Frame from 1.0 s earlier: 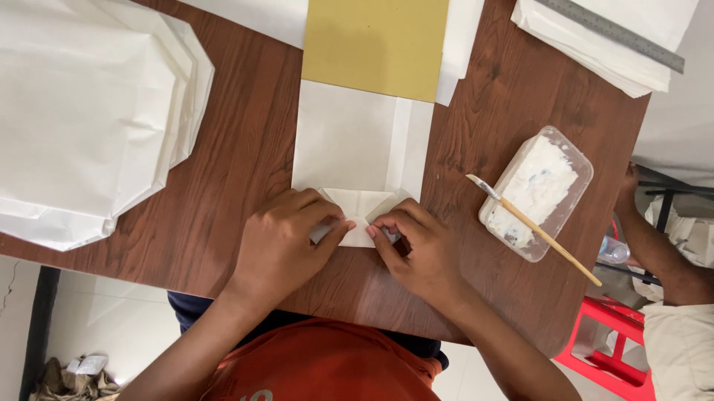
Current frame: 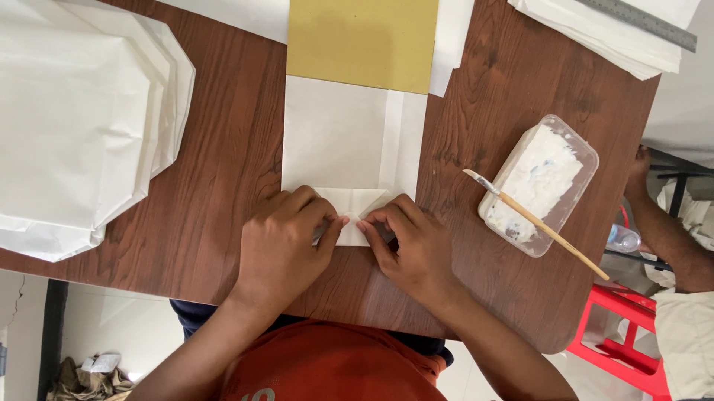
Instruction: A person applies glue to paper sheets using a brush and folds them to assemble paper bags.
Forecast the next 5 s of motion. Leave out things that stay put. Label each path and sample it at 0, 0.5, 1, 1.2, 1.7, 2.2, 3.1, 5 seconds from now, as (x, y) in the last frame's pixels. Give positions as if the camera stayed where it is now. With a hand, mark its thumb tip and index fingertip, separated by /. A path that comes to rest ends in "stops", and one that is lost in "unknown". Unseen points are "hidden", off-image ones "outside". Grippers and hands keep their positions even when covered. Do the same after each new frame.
white paper bag: (351, 158) (350, 160) (351, 159) (352, 161) (349, 161) (346, 164) (347, 177) (409, 263)
left hand: (335, 219)/(331, 225) (328, 211)/(314, 214) (334, 210)/(318, 204) (333, 209)/(318, 204) (330, 233)/(322, 194) (329, 241)/(333, 236) (328, 310)/(323, 280) unknown
right hand: (367, 220)/(371, 224) (359, 217)/(377, 217) (363, 227)/(379, 206) (373, 240)/(381, 205) (369, 222)/(379, 187) (376, 241)/(369, 237) (377, 264)/(416, 235) (466, 331)/(469, 348)

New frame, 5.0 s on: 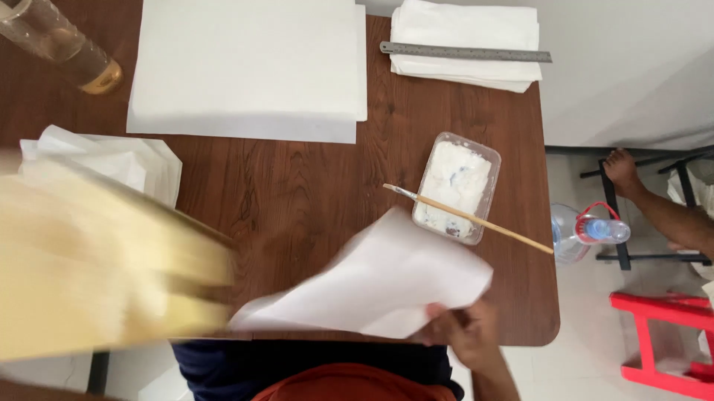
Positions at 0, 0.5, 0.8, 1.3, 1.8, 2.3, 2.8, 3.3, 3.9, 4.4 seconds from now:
white paper bag: (374, 278) (464, 205) (352, 192) (183, 241) (133, 249) (84, 243) (38, 255) stops
yellow cardboard template: hidden (176, 241) (283, 237) (332, 206) (314, 217) (331, 222) (316, 230) (352, 185) (531, 139) (550, 154)
flat white paper sheet: (243, 127) (243, 127) (243, 127) (243, 127) (243, 127) (243, 127) (243, 127) (243, 127) (278, 126) (291, 147)
right hand: (423, 320)/(432, 337) (473, 287)/(458, 269) (399, 255)/(395, 274) (205, 247)/(205, 266) (221, 285)/(239, 210) (119, 368)/(111, 316) (343, 252)/(349, 234) (439, 256)/(440, 278) (533, 227)/(507, 209) (546, 251)/(532, 228)

